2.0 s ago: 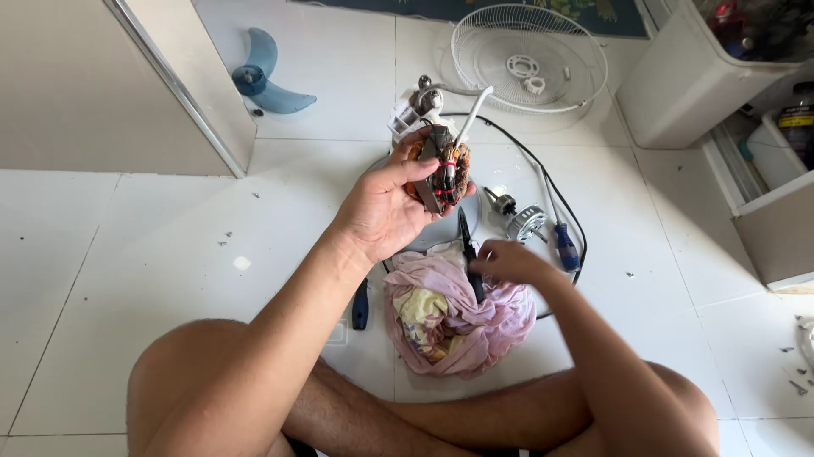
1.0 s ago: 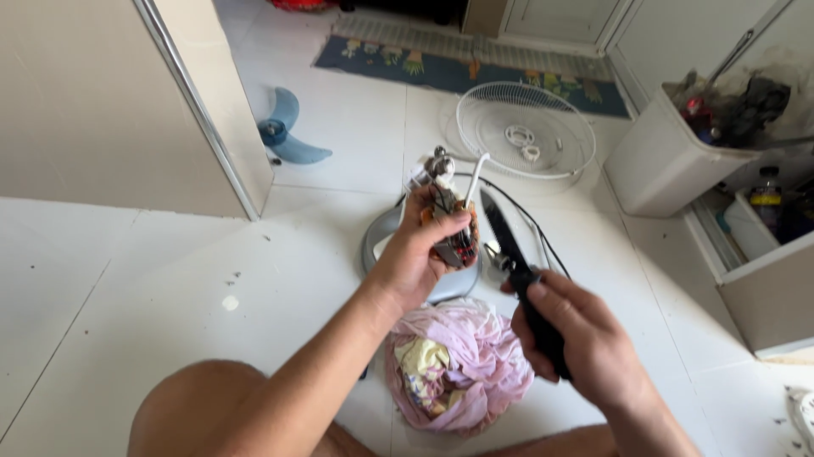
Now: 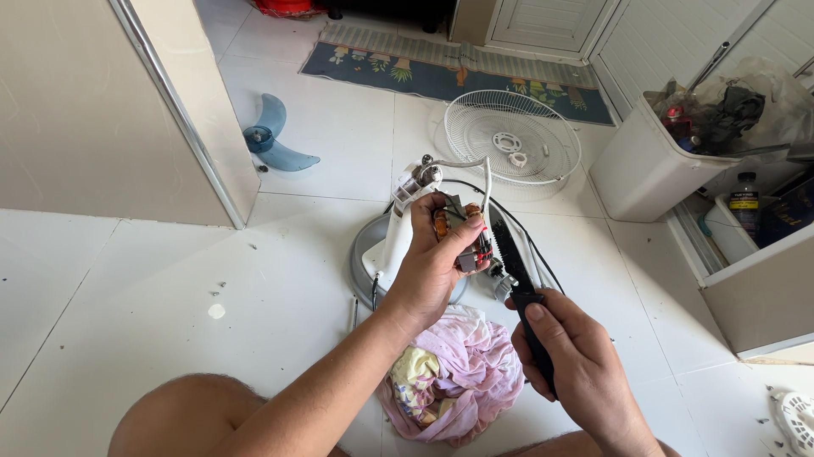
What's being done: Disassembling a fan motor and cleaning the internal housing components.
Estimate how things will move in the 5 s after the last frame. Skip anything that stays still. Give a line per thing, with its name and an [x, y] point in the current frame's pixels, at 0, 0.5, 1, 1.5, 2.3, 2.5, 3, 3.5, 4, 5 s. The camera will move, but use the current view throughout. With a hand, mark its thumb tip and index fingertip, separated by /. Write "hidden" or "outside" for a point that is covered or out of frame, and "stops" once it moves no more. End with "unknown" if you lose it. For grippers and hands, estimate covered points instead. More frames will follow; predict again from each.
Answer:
fan motor stator with copper windings: [460, 235] [464, 235] [468, 238] [463, 230] [473, 254] [470, 244] [458, 242] [453, 235] [463, 255] [453, 255]
black serrated knife: [524, 297] [524, 296] [511, 297] [508, 292] [709, 153] [637, 165] [540, 190] [507, 199] [530, 203] [522, 223]
left hand: [473, 220]/[454, 202] [477, 219]/[457, 202] [485, 225]/[461, 208] [482, 220]/[456, 202] [495, 244]/[470, 225] [484, 228]/[462, 201] [478, 232]/[466, 212] [489, 240]/[469, 218] [482, 249]/[481, 223] [458, 243]/[465, 228]
right hand: [537, 308]/[510, 311] [533, 304]/[509, 312] [511, 316]/[500, 319] [512, 305]/[498, 305] [721, 163]/[683, 160] [645, 175]/[621, 173] [512, 214]/[510, 208] [493, 230]/[498, 228] [501, 232]/[494, 230] [479, 251]/[480, 238]

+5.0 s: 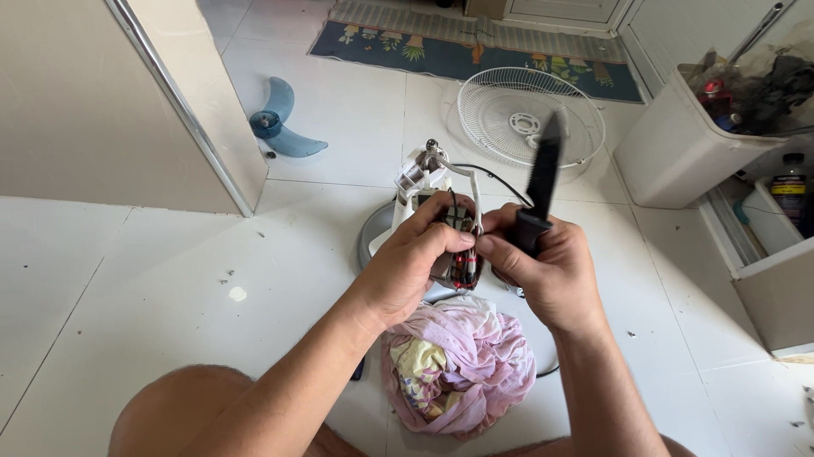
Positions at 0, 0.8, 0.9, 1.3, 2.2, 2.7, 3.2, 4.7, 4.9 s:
fan motor stator with copper windings: [455, 249] [449, 240] [445, 235] [447, 236] [457, 244] [448, 245] [449, 255] [450, 262] [453, 264]
black serrated knife: [534, 213] [556, 231] [549, 242] [552, 233] [549, 228] [544, 236] [559, 251] [539, 234] [543, 236]
white plastic motor housing: hidden [405, 183] [396, 178] [381, 161] [411, 182] [389, 183] [391, 229] hidden hidden
left hand: [461, 236]/[470, 219] [467, 238]/[466, 217] [466, 236]/[459, 210] [472, 247]/[463, 207] [480, 245]/[473, 221] [467, 249]/[458, 218] [468, 254]/[464, 236] [471, 257]/[466, 242] [473, 256]/[473, 244]
right hand: [485, 245]/[486, 230] [485, 248]/[497, 243] [483, 255]/[484, 246] [490, 250]/[486, 250] [514, 260]/[501, 252] [485, 258]/[490, 255] [487, 271]/[496, 267] [500, 261]/[499, 267] [503, 267]/[500, 265]

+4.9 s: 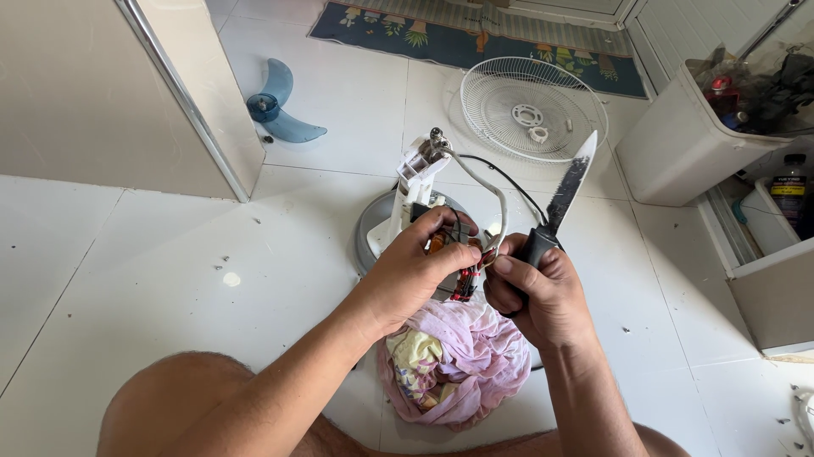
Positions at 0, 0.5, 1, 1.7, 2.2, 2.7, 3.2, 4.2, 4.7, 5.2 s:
fan motor stator with copper windings: [454, 258] [457, 261] [450, 267] [456, 251] [446, 256] [445, 257] [440, 242] [450, 245] [453, 248] [433, 263]
black serrated knife: [547, 231] [560, 236] [559, 266] [568, 240] [556, 233] [558, 234] [575, 280] [598, 254] [588, 262] [537, 230]
left hand: [475, 250]/[475, 238] [476, 250]/[479, 237] [478, 258]/[478, 247] [474, 271]/[455, 235] [467, 265]/[460, 245] [462, 263]/[463, 246] [456, 240]/[453, 229] [467, 249]/[466, 232] [465, 262]/[469, 233] [449, 275]/[444, 246]
right hand: [504, 262]/[502, 260] [499, 271]/[502, 264] [490, 276]/[495, 258] [512, 261]/[509, 258] [512, 260]/[507, 262] [507, 258]/[505, 262] [495, 265]/[501, 244] [518, 264]/[523, 238] [506, 259]/[510, 248] [514, 250]/[509, 242]

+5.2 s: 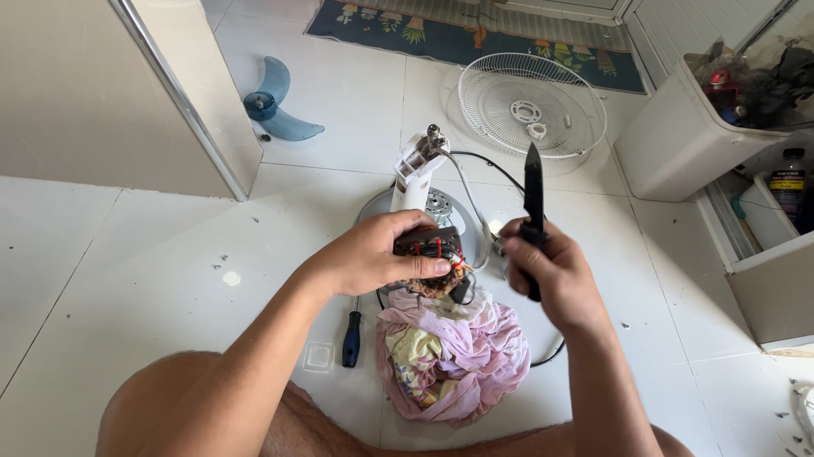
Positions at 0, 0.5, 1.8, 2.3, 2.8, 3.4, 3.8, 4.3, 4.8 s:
fan motor stator with copper windings: [430, 260] [415, 258] [410, 244] [415, 243] [425, 219] [415, 209] stops
black serrated knife: [534, 226] [544, 226] [555, 241] [478, 320] [463, 316] stops
white plastic motor housing: [463, 306] [440, 294] [432, 286] [444, 290] [471, 257] [504, 253] [517, 248] [523, 238] [522, 223]
left hand: [445, 272]/[441, 243] [424, 272]/[418, 240] [421, 254]/[417, 230] [426, 251]/[424, 231] [420, 209]/[426, 204] [399, 195]/[410, 190] [407, 200]/[422, 190] [406, 198]/[421, 194] [403, 196]/[415, 195]
right hand: [511, 246]/[506, 238] [542, 237]/[528, 235] [554, 247]/[539, 249] [473, 311]/[472, 302] [474, 288]/[453, 283] [495, 277]/[485, 262] [501, 269]/[492, 245] [511, 265]/[504, 254] [519, 255]/[510, 254]

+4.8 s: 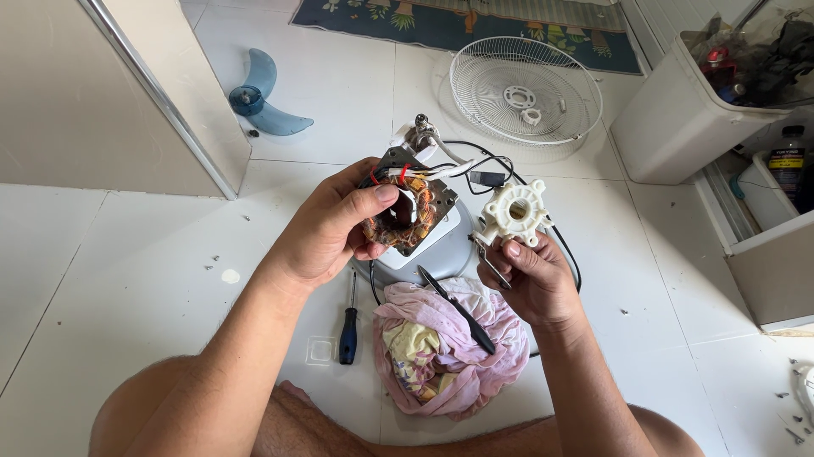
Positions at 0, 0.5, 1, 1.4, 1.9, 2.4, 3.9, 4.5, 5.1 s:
fan motor stator with copper windings: [407, 202] [408, 204] [424, 225] [431, 229] [438, 228] stops
white plastic motor housing: [515, 212] [507, 213] [435, 270] [478, 259] [477, 260] [477, 262] [478, 274] [475, 277] [470, 271]
left hand: [388, 188]/[402, 186] [392, 189]/[403, 187] [431, 233]/[431, 210] [454, 251]/[439, 199] [459, 264]/[446, 200] [467, 267]/[450, 200] [469, 264]/[454, 215] [468, 263]/[453, 216] [463, 260]/[446, 205]
right hand: [512, 245]/[503, 245] [508, 241]/[501, 242] [482, 265]/[478, 252] [513, 238]/[508, 234] [510, 240]/[504, 240] [506, 246]/[505, 242] [507, 244]/[503, 241] [504, 243]/[507, 244] [481, 249]/[498, 237]

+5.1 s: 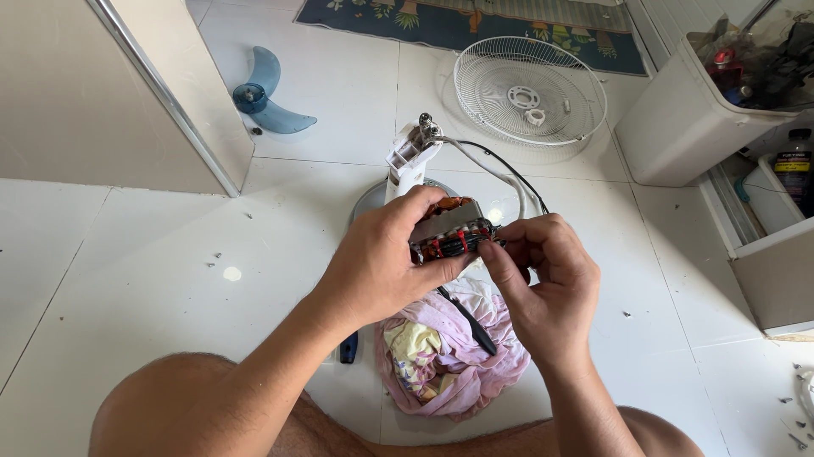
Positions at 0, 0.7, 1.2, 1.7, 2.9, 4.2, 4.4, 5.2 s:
fan motor stator with copper windings: [449, 231] [451, 229] [451, 225] [453, 229] [456, 232] [458, 248] [454, 253] [449, 267]
white plastic motor housing: [477, 269] [486, 271] [489, 255] [490, 254] [493, 267] [484, 299] [484, 302] [478, 301]
left hand: [470, 259]/[453, 204] [475, 256]/[457, 210] [472, 258]/[455, 199] [474, 265]/[457, 202] [479, 264]/[461, 209] [479, 253]/[467, 222] [480, 251]/[470, 212] [475, 258]/[472, 244]
right hand: [487, 248]/[504, 235] [526, 238]/[522, 229] [510, 238]/[521, 218] [513, 243]/[530, 223] [515, 246]/[526, 229] [503, 238]/[513, 238] [499, 239]/[508, 240] [485, 246]/[488, 238]

